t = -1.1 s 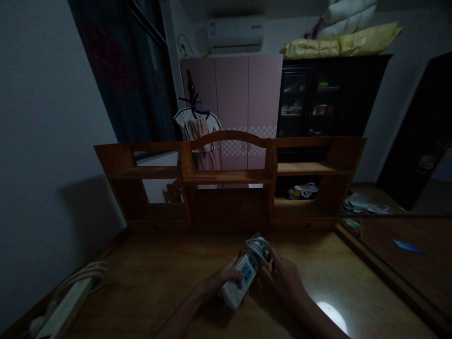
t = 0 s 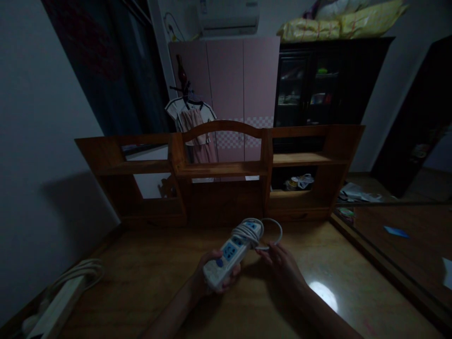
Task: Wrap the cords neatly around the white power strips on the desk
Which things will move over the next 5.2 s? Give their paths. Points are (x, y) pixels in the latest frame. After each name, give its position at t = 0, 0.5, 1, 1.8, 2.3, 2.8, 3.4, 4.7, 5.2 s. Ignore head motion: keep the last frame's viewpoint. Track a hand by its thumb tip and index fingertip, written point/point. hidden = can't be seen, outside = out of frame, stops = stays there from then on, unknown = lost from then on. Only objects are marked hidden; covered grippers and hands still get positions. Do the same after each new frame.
white power strip with blue sockets and cord: (232, 254) (243, 284) (235, 258) (242, 287) (223, 245) (243, 304) (237, 263) (225, 246) (225, 249)
left hand: (222, 251)/(240, 259) (229, 282)/(246, 289) (228, 254)/(243, 263) (229, 278)/(248, 294) (222, 244)/(231, 251) (226, 299)/(237, 303) (234, 258)/(243, 272) (224, 244)/(233, 251) (220, 245)/(233, 259)
right hand: (271, 244)/(266, 244) (270, 243)/(266, 240) (277, 237)/(266, 232) (272, 244)/(267, 231) (273, 238)/(260, 243) (273, 241)/(272, 246) (281, 235)/(268, 232) (288, 240)/(283, 235) unknown

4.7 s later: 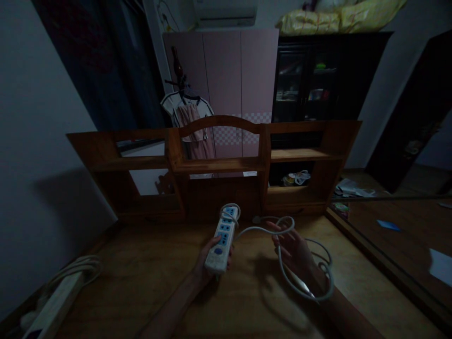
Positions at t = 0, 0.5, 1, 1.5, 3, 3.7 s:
white power strip with blue sockets and cord: (223, 240) (223, 243) (236, 253) (225, 237) (229, 240) (235, 283)
left hand: (222, 238)/(231, 245) (219, 239)/(231, 252) (231, 249)/(242, 261) (221, 237)/(232, 240) (229, 245)/(231, 240) (238, 277)/(245, 277)

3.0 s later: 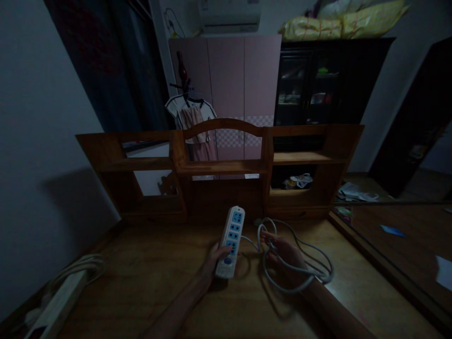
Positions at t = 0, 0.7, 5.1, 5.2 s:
white power strip with blue sockets and cord: (231, 242) (236, 286) (225, 290) (230, 303)
left hand: (231, 247)/(233, 242) (240, 280)/(246, 280) (232, 270)/(246, 282) (236, 295)/(247, 299)
right hand: (269, 255)/(266, 236) (274, 246)/(264, 238) unknown

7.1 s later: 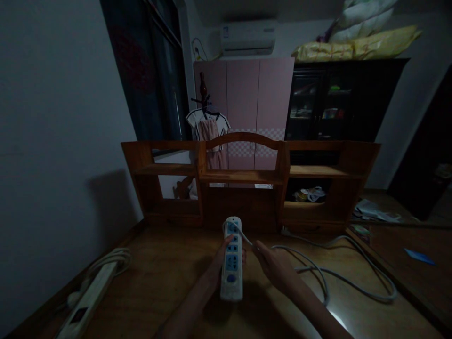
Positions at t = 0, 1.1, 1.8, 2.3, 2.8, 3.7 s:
white power strip with blue sockets and cord: (232, 257) (237, 268) (246, 290) (251, 283) stops
left hand: (234, 236)/(243, 246) (238, 241)/(249, 252) (249, 249)/(254, 270) (250, 253)/(248, 242) (266, 271)/(261, 245) (259, 262)/(258, 250)
right hand: (256, 252)/(253, 251) (257, 257)/(255, 256) (260, 253)/(267, 259) (264, 248)/(272, 256) (267, 248)/(270, 251) (262, 255)/(257, 253)

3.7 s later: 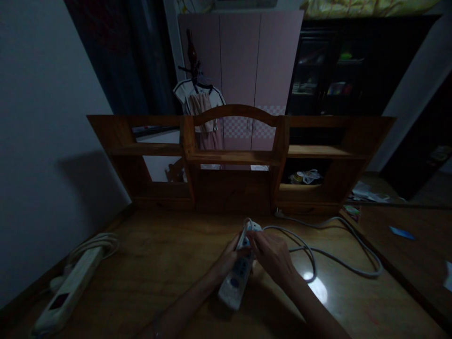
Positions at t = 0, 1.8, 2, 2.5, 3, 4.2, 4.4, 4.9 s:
white power strip with blue sockets and cord: (240, 265) (230, 251) (221, 250) (236, 295) (236, 299) (231, 277) (233, 279) (236, 259)
left hand: (250, 246)/(250, 233) (230, 229)/(244, 239) (222, 226)/(235, 239) (240, 288)/(257, 259) (248, 297)/(264, 277) (248, 268)/(255, 256) (247, 270)/(253, 254) (244, 239)/(243, 232)
right hand: (253, 239)/(248, 237) (254, 241)/(252, 244) (256, 243)/(256, 253) (265, 275)/(263, 267) (265, 270)/(252, 247) (267, 233)/(270, 238) (261, 236)/(264, 238) (267, 231)/(259, 221)

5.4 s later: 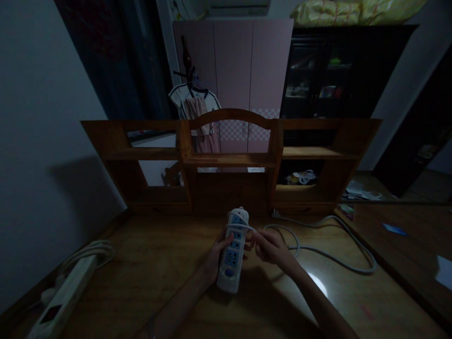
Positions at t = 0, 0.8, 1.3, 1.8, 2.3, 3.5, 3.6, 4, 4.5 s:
white power strip with blue sockets and cord: (233, 250) (233, 253) (236, 257) (235, 256) (221, 240) outside outside outside (244, 307)
left hand: (234, 235)/(240, 232) (238, 239)/(238, 230) (242, 242)/(234, 221) (247, 247)/(238, 228) (229, 230)/(223, 221) outside outside outside/(292, 327) (259, 263)/(253, 248)
right hand: (255, 233)/(254, 245) (250, 238)/(246, 246) (262, 225)/(258, 214) (270, 223)/(269, 208) (287, 239)/(297, 215) outside outside/(293, 332) (270, 319)/(255, 288) (256, 256)/(255, 255)

